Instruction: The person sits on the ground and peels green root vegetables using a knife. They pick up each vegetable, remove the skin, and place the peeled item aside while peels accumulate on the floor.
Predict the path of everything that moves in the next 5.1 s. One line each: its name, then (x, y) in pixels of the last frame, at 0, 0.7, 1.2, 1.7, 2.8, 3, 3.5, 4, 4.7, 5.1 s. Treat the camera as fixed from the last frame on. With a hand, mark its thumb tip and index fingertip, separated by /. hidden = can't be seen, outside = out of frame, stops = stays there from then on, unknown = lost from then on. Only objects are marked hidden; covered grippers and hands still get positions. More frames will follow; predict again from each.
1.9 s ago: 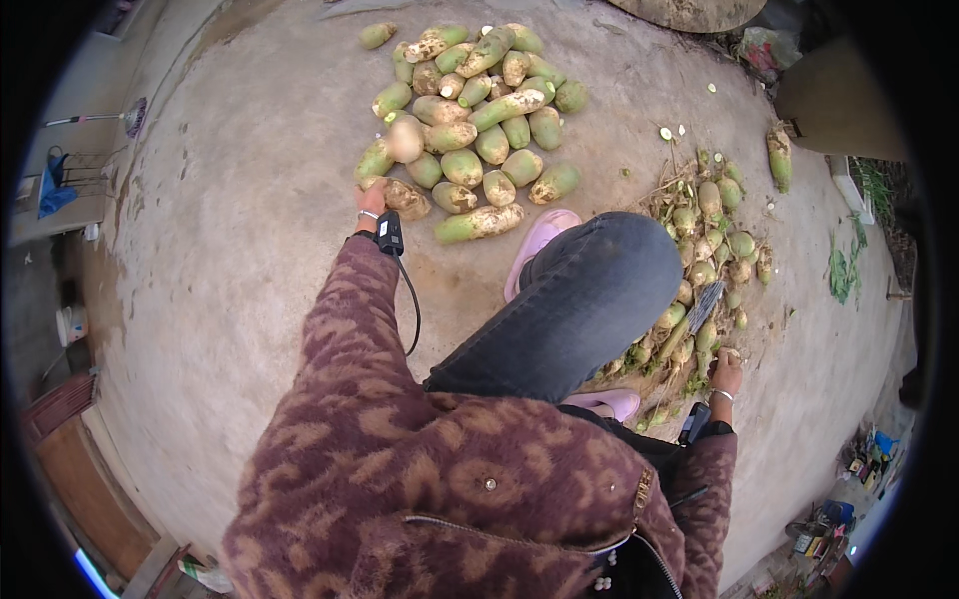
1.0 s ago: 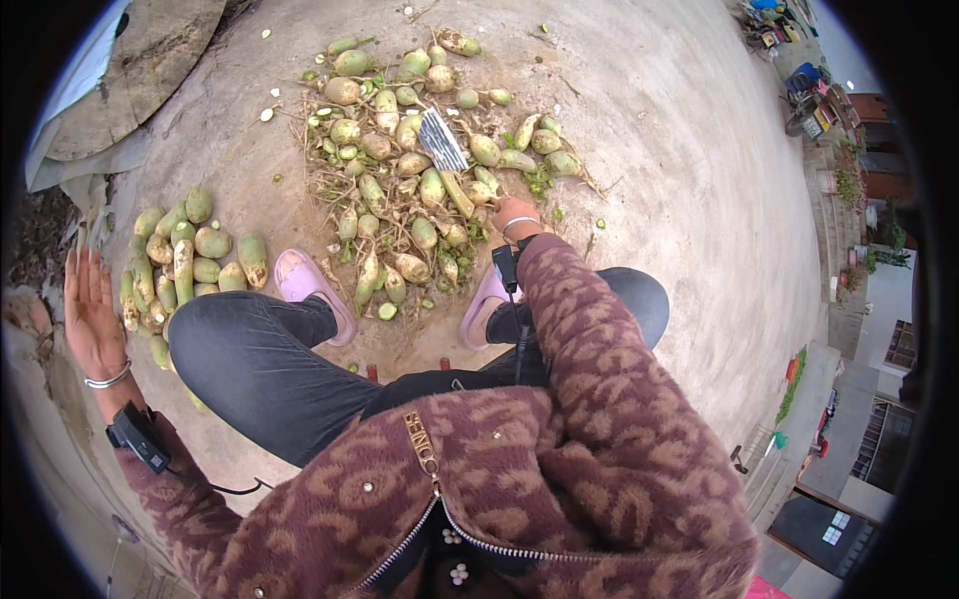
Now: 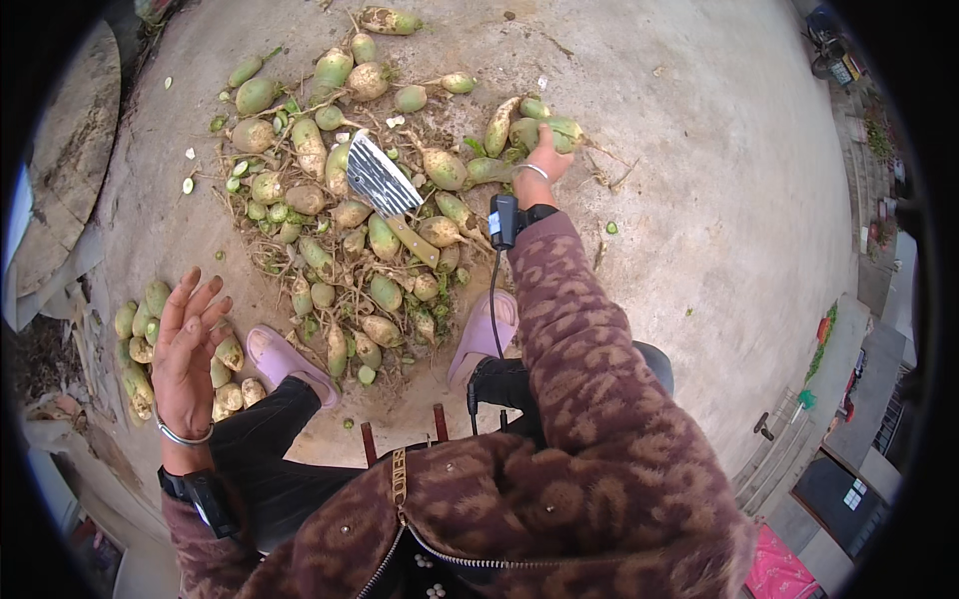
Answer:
cleaver with striped blade and wooden handle: (388, 192) (388, 192) (373, 181) (374, 183) (404, 154) (437, 57) (236, 265) (326, 177) (341, 72) (304, 26)
large plump green radish: (547, 135) (181, 293) (200, 305) (219, 287) (198, 339) (182, 340) (186, 342) (178, 415) (240, 294) (201, 336)
left hand: (192, 317)/(197, 274) (142, 296)/(168, 259) (183, 272)/(228, 263) (205, 249)/(254, 251) (148, 345)/(179, 302) (142, 345)/(165, 296) (152, 338)/(163, 280) (147, 441)/(136, 319) (154, 332)/(206, 243) (178, 373)/(195, 259)
right hand: (539, 124)/(559, 138) (248, 273)/(251, 193) (408, 254)/(413, 225) (411, 243)/(416, 212) (419, 193)/(436, 182) (421, 150)/(433, 133) (267, 342)/(257, 314) (368, 238)/(382, 206) (311, 202)/(316, 159) (299, 261)/(320, 168)

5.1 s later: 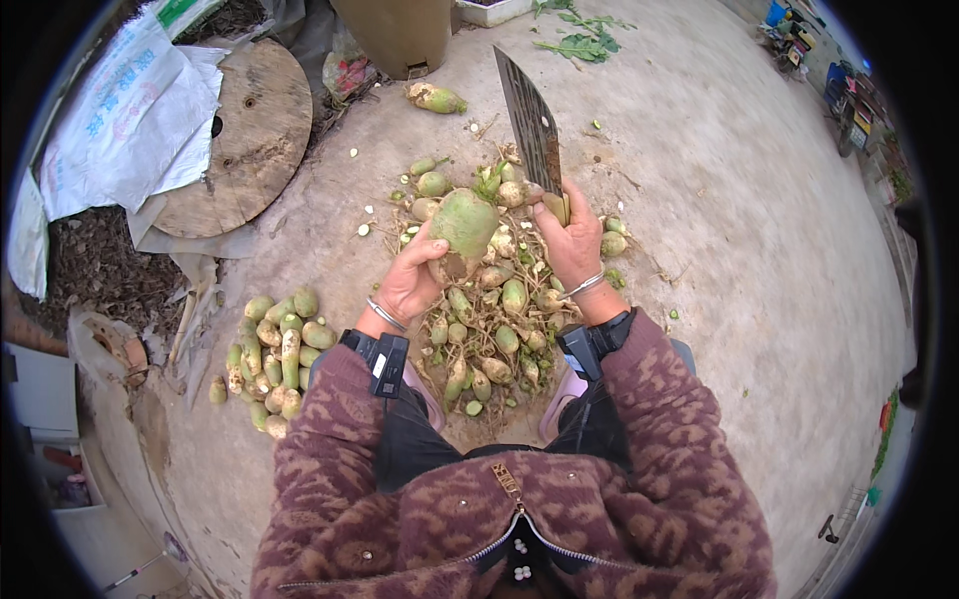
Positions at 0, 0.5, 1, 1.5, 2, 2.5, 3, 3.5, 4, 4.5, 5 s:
cleaver with striped blade and wooden handle: (535, 135) (464, 204) (466, 212) (514, 182) (491, 166) (490, 153) (459, 154) (471, 163) (435, 184) (424, 198) (452, 179)
large plump green radish: (462, 229) (444, 223) (437, 228) (439, 226) (452, 207) (440, 215) (437, 219) (438, 219) (409, 210) (392, 203) (411, 212)
left hand: (444, 235)/(460, 206) (435, 238)/(439, 200) (435, 248)/(425, 200) (429, 256)/(425, 198) (444, 224)/(434, 183) (436, 218)/(433, 193) (438, 219)/(429, 199) (444, 220)/(417, 201) (400, 203)/(389, 201) (403, 205)/(368, 193) (417, 213)/(385, 197)
right hand: (528, 207)/(540, 180) (513, 244)/(516, 217) (508, 252)/(515, 227) (530, 234)/(536, 211) (461, 231)/(499, 181) (472, 239)/(499, 176) (470, 238)/(484, 174) (468, 235)/(485, 187) (477, 251)/(473, 202) (453, 269)/(456, 222) (476, 236)/(476, 209)

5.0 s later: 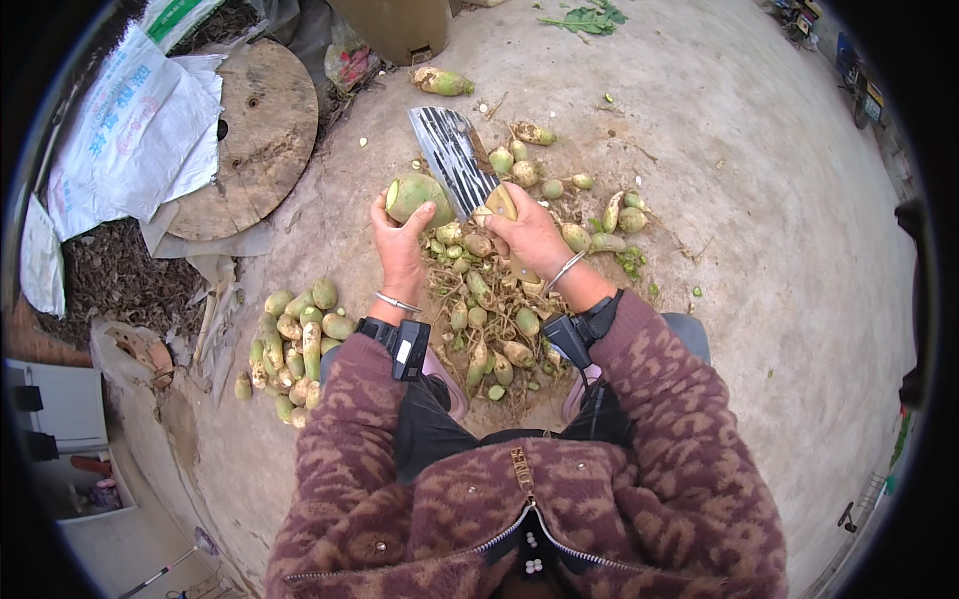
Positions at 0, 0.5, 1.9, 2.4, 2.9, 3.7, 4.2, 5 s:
cleaver with striped blade and wooden handle: (460, 165) (481, 126) (487, 132) (457, 156) (469, 146) (475, 143) (505, 164) (526, 137)
large plump green radish: (421, 201) (409, 196) (433, 204) (439, 205) (437, 204) (437, 202) (458, 200) (462, 218)
left hand: (426, 202)/(393, 187) (402, 199)/(381, 184) (442, 206)/(407, 189) (449, 210)/(414, 189) (451, 210)/(409, 189) (454, 210)/(410, 190) (448, 209)/(428, 177) (465, 241)/(435, 185)
right hand: (488, 222)/(486, 194) (494, 199)/(509, 156) (486, 202)/(505, 155) (475, 214)/(482, 161) (480, 211)/(493, 166) (472, 213)/(484, 168) (498, 182)/(510, 169) (502, 188)/(529, 153)

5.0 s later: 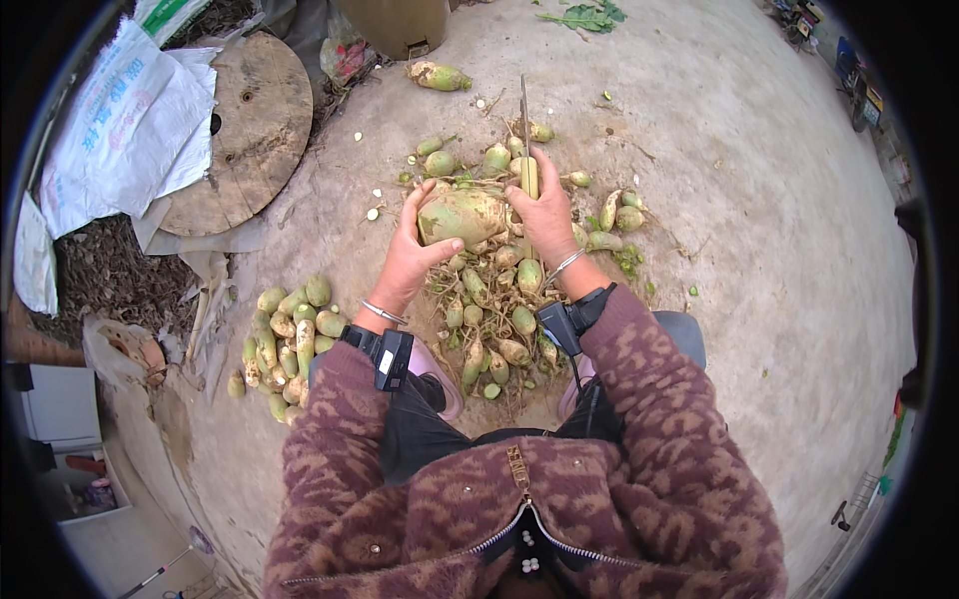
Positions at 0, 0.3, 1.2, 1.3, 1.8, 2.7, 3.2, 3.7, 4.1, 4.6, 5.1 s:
cleaver with striped blade and wooden handle: (526, 135) (497, 134) (477, 139) (483, 135) (440, 162) (525, 149) (490, 141) (455, 136) (534, 141) (500, 214) (538, 205)
large plump green radish: (460, 217) (465, 222) (474, 239) (465, 230) (426, 207) (429, 204) (467, 226) (457, 242) (214, 388) (313, 452) (285, 398)
left hand: (463, 240)/(433, 182) (469, 255)/(432, 177) (477, 248)/(456, 216) (474, 244)/(442, 209) (445, 229)/(397, 187) (446, 229)/(402, 187) (455, 259)/(464, 211) (463, 269)/(452, 214) (225, 402)/(203, 396) (303, 458)/(310, 458) (287, 406)/(275, 408)
right hand: (501, 186)/(529, 151) (493, 199)/(511, 148) (490, 212)/(496, 159) (491, 203)/(499, 154) (473, 236)/(474, 191) (520, 194)/(524, 172) (494, 197)/(507, 154) (496, 204)/(495, 173) (543, 168)/(542, 156) (520, 228)/(518, 218) (551, 217)/(557, 204)

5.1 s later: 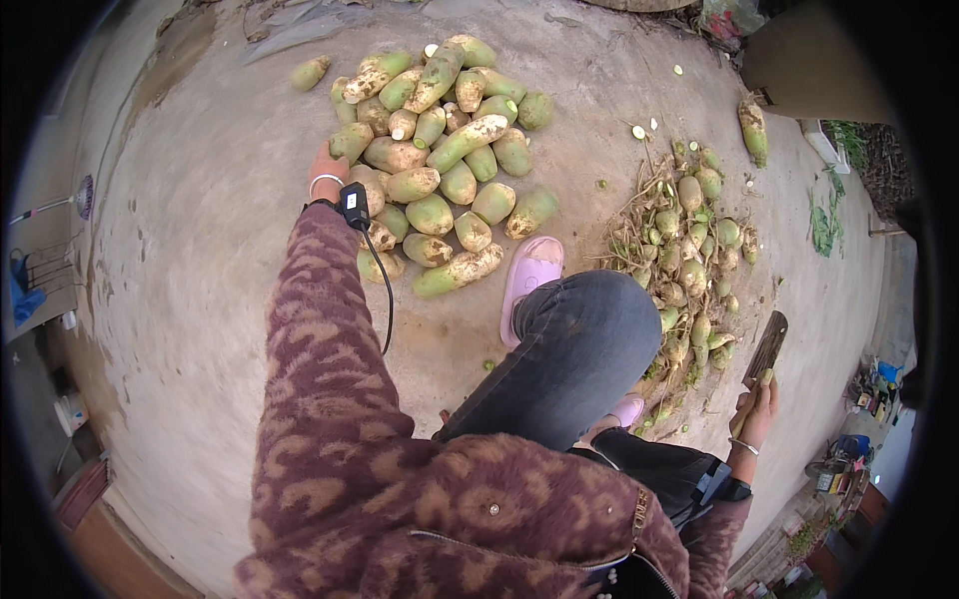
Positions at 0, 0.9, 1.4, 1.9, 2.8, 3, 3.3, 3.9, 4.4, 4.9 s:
cleaver with striped blade and wooden handle: (764, 356) (778, 395) (707, 328) (678, 293) (739, 437) (754, 434) (780, 402) (774, 375) (755, 379) (741, 367)
oval pale green radish: (673, 294) (673, 294) (673, 294) (660, 314) (735, 376) (740, 350) (749, 355) (759, 376) (762, 346) (771, 372)
left hand: (346, 154)/(325, 140) (755, 247)/(756, 204) (736, 316)/(729, 299) (719, 318)/(715, 300) (758, 375)/(758, 360) (758, 350)/(755, 331) (758, 352)/(752, 333) (752, 379)/(761, 345) (731, 353)/(751, 313) (741, 382)/(760, 336)
right hand: (766, 379)/(766, 368) (743, 375)/(746, 374) (668, 328)/(669, 331) (641, 306)/(651, 313) (758, 418)/(769, 398) (768, 419)/(768, 414) (767, 409)/(760, 407) (751, 417)/(766, 411) (742, 421)/(761, 417) (734, 409)/(750, 405)

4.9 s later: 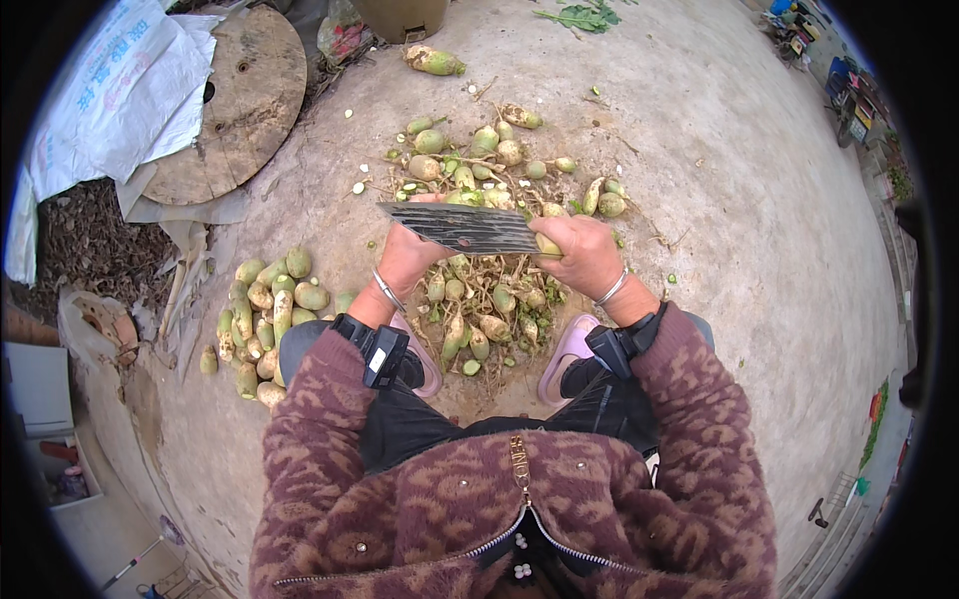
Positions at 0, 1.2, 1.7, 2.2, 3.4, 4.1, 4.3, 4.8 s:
cleaver with striped blade and wooden handle: (470, 229) (539, 206) (482, 155) (469, 125) (505, 207) (472, 107) (479, 106) (528, 108)
oval pale green radish: (463, 201) (432, 214) (430, 189) (432, 204) (422, 203) (451, 197) (457, 201) (465, 205)
left hand: (466, 241)/(444, 197) (440, 237)/(431, 190) (439, 206)/(419, 164) (423, 208)/(423, 189) (419, 228)/(411, 179) (462, 226)/(435, 178) (449, 214)/(439, 183) (449, 215)/(452, 182)
right hand: (540, 248)/(540, 226) (574, 235)/(587, 231) (483, 191)/(474, 198) (483, 195)/(491, 172) (542, 240)/(550, 230) (477, 187)/(494, 170) (486, 188)/(493, 176) (501, 179)/(505, 165)

